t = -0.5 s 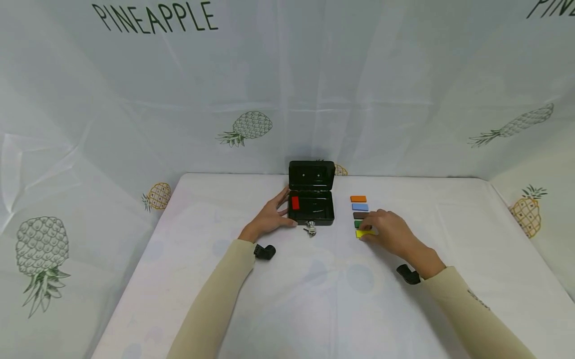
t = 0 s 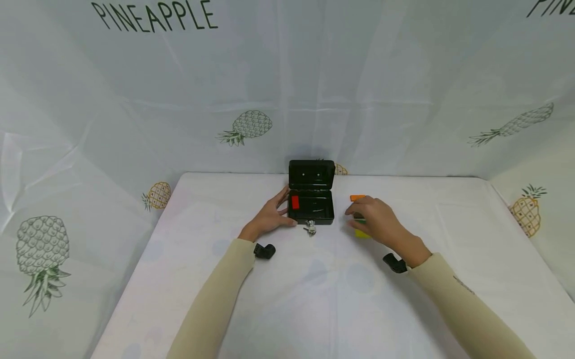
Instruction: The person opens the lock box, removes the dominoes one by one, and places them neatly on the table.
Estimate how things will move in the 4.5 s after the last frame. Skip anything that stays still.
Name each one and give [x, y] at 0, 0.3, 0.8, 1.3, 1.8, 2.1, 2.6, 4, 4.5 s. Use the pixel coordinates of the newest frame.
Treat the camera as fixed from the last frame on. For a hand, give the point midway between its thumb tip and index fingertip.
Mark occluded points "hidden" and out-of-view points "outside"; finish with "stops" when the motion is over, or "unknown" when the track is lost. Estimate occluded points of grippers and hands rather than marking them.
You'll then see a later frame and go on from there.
red domino: [295, 202] [295, 202] [295, 202] [295, 202] [295, 201] [296, 200] hidden [304, 205] [312, 205]
right hand: [351, 222] [334, 214] [310, 205] [299, 203] [295, 202] [293, 202] [296, 202] [304, 206] [313, 207]

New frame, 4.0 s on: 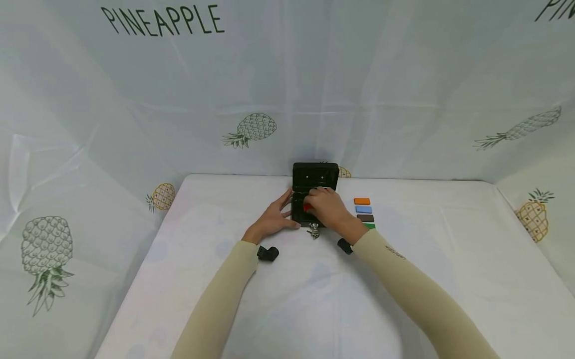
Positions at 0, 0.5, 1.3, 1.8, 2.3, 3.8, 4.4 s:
red domino: [307, 207] [316, 207] [349, 212] [362, 228] [369, 241] [369, 246] [370, 247]
right hand: [307, 209] [317, 210] [350, 216] [364, 233] [370, 247] [370, 251] [382, 241]

